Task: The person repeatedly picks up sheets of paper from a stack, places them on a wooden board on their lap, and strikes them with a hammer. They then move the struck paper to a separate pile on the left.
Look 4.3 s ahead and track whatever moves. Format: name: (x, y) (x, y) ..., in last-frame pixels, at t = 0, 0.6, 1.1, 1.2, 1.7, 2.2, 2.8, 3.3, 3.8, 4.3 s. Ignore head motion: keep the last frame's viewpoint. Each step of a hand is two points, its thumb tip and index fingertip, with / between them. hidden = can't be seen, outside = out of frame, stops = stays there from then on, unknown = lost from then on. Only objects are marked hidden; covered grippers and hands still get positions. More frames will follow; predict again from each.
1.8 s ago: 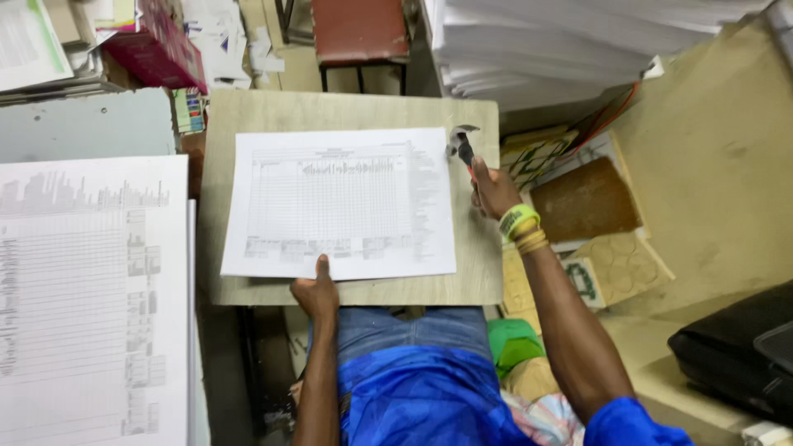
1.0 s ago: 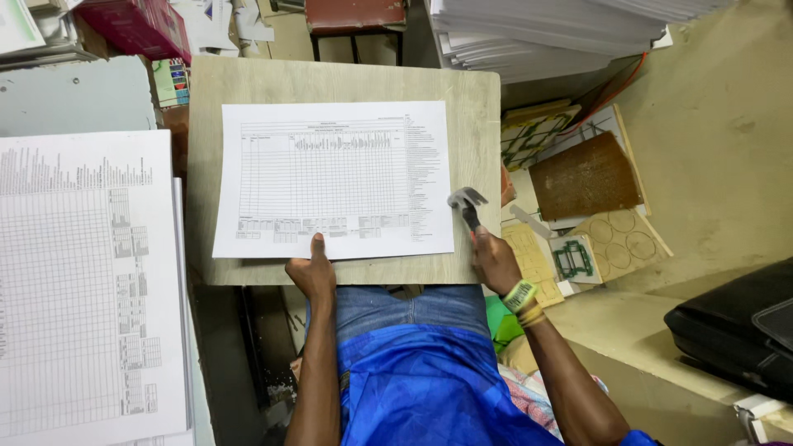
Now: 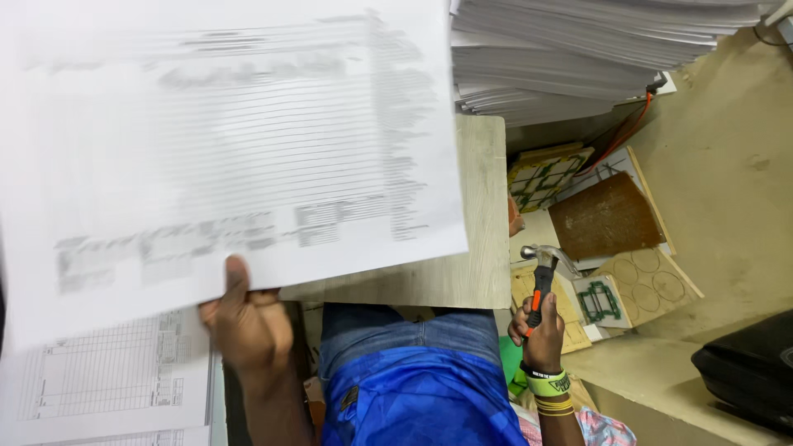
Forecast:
claw hammer with black and orange handle: (543, 280) (540, 284) (567, 302) (564, 306) (575, 298) (568, 315) (580, 319) (562, 322) (544, 288) (544, 290)
set of printed form sheets: (229, 142) (126, 329) stops
set of printed form sheets: hidden hidden outside outside outside outside outside (343, 251) (354, 246) (364, 233)
left hand: (235, 261)/(213, 244) (218, 290)/(257, 279) outside outside outside (599, 53)/(604, 9) outside (373, 296)/(365, 287) (364, 294)/(356, 293) (342, 295)/(337, 297)
right hand: (554, 292)/(525, 310) (551, 299)/(520, 318) (571, 320)/(541, 333) (569, 324)/(540, 337) (579, 316)/(550, 331) (573, 330)/(546, 343) (586, 334)/(555, 345) (571, 343)/(540, 358) (559, 322)/(522, 328) (553, 321)/(529, 345)

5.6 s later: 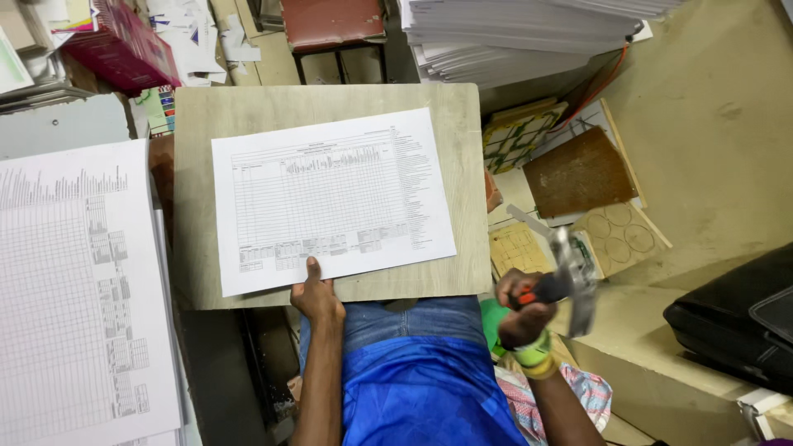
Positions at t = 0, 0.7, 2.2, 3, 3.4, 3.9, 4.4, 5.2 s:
claw hammer with black and orange handle: (551, 287) (467, 216) (484, 126) (444, 135) (540, 86) (507, 146) (444, 129) (484, 222)
set of printed form sheets: (332, 201) (332, 209) (336, 182) (331, 190) (328, 192) (328, 188) (325, 187) (323, 160)
left hand: (312, 260)/(305, 262) (316, 261)/(310, 262) (311, 254)/(303, 255) (314, 257)/(306, 259) (313, 253)/(301, 254) (314, 251)/(302, 252) (312, 251)/(301, 251) (309, 232)/(298, 235)
right hand: (496, 276)/(500, 290) (481, 219)/(468, 253) (494, 148)/(475, 172) (459, 140)/(452, 174) (560, 106)/(517, 121) (478, 166)/(472, 176) (459, 138)/(460, 157) (472, 229)/(463, 243)

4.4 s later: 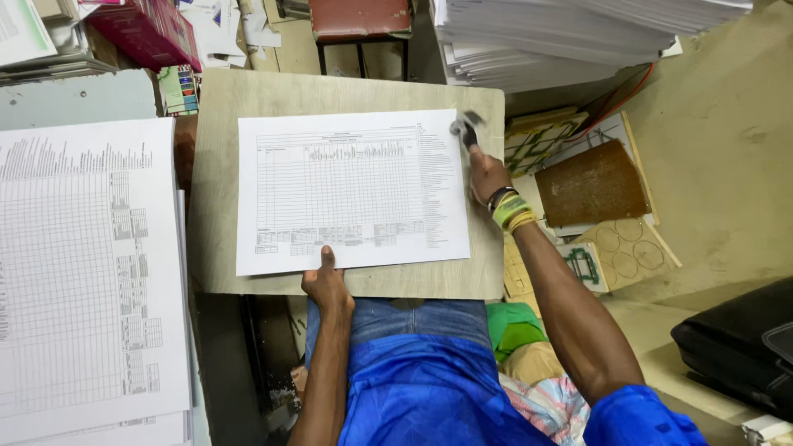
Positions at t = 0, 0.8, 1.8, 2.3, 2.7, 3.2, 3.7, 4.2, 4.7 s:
claw hammer with black and orange handle: (470, 139) (504, 235) (484, 207) (509, 214) (478, 223) (523, 242) (525, 255) (513, 252) (512, 249)
set of printed form sheets: (353, 190) (348, 175) (356, 146) (88, 126) (78, 263) (96, 233) stops
set of printed form sheets: hidden hidden hidden hidden hidden outside outside (371, 30) (341, 174)
left hand: (328, 250)/(316, 249) (325, 231)/(313, 232) (341, 195)/(331, 199) (100, 237)/(78, 258) (154, 308)/(191, 279) outside outside (361, 174)/(353, 161) (314, 220)/(312, 221)
right hand: (485, 149)/(483, 168) (491, 242)/(480, 255) (494, 218)/(481, 237) (513, 223)/(500, 245) (484, 233)/(474, 253) (522, 255)/(509, 271) (523, 269)/(512, 284) (513, 262)/(503, 278) (511, 264)/(495, 278)

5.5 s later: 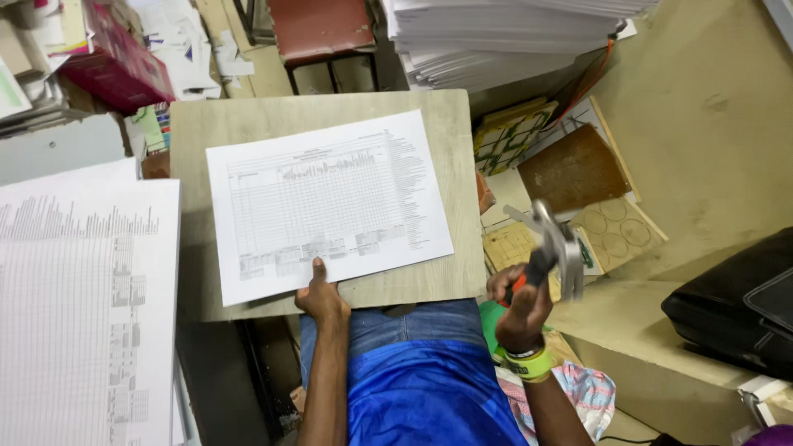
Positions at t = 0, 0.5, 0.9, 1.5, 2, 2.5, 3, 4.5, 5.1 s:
claw hammer with black and orange handle: (539, 263) (478, 250) (475, 242) (515, 210) (489, 168) (447, 171) (473, 113) (470, 177) (469, 247)
right hand: (525, 289)/(504, 283) (485, 269)/(477, 284) (487, 259)/(479, 280) (511, 230)/(488, 239) (476, 188)/(467, 181) (462, 168)/(461, 199) (477, 125)/(469, 158) (490, 176)/(482, 209) (497, 265)/(484, 268)

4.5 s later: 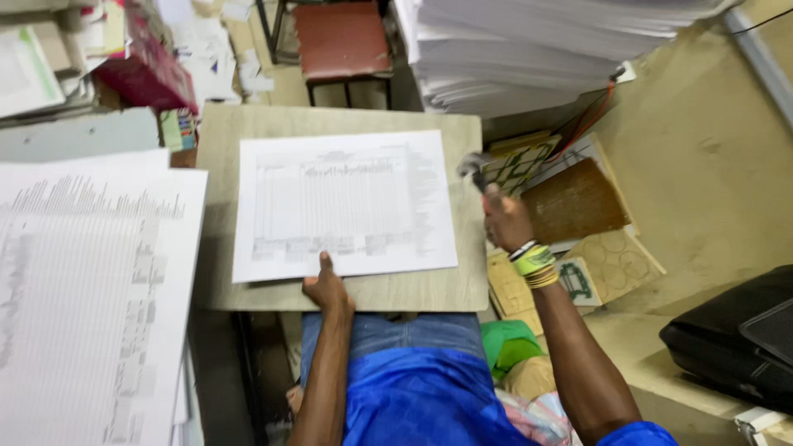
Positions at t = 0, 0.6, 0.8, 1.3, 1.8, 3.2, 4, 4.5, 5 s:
claw hammer with black and orange handle: (480, 182) (474, 250) (522, 255) (518, 257) (466, 262) (528, 279) (512, 282) (469, 264) (482, 239)
set of printed form sheets: (344, 204) (348, 193) (349, 185) (132, 67) (42, 313) (72, 307) stops
set of printed form sheets: hidden hidden hidden outside outside outside (358, 222) (341, 209) (348, 200)
left hand: (328, 250)/(319, 262) (327, 251)/(320, 258) (329, 230)/(324, 240) (124, 152)/(119, 168) (145, 362)/(174, 329) outside/(541, 20) (346, 260)/(353, 252) (300, 263)/(297, 258) (341, 265)/(327, 266)
right hand: (499, 182)/(490, 214) (501, 268)/(487, 272) (532, 271)/(517, 294) (524, 270)/(513, 294) (475, 272)/(474, 298) (527, 291)/(515, 311) (516, 296)/(500, 317) (480, 277)/(470, 301) (489, 253)/(480, 287)

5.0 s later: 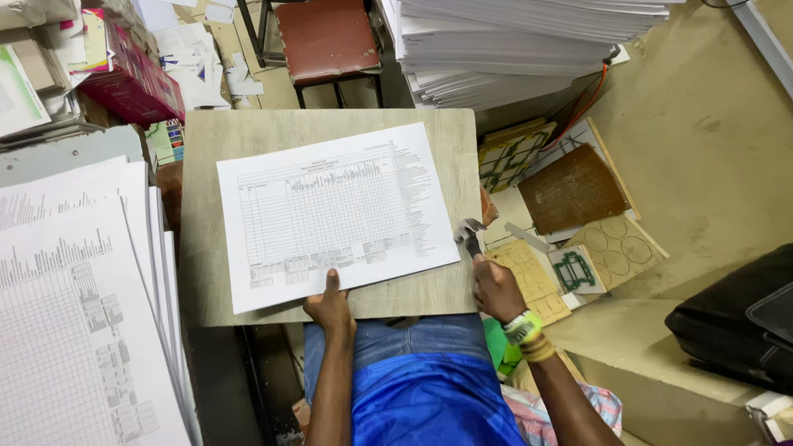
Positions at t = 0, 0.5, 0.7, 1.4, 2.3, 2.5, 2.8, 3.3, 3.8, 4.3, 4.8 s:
claw hammer with black and orange handle: (473, 245) (518, 241) (472, 243) (505, 200) (466, 175) (469, 153) (444, 187) (470, 115) (483, 131) (478, 168) (466, 186)
right hand: (481, 259)/(475, 293) (528, 265)/(504, 283) (478, 264)/(474, 279) (506, 218)/(484, 225) (462, 192)/(458, 225) (475, 172)/(468, 211) (461, 179)/(462, 212) (475, 125)/(461, 156) (465, 142)/(458, 167) (468, 186)/(462, 196) (480, 185)/(473, 216)

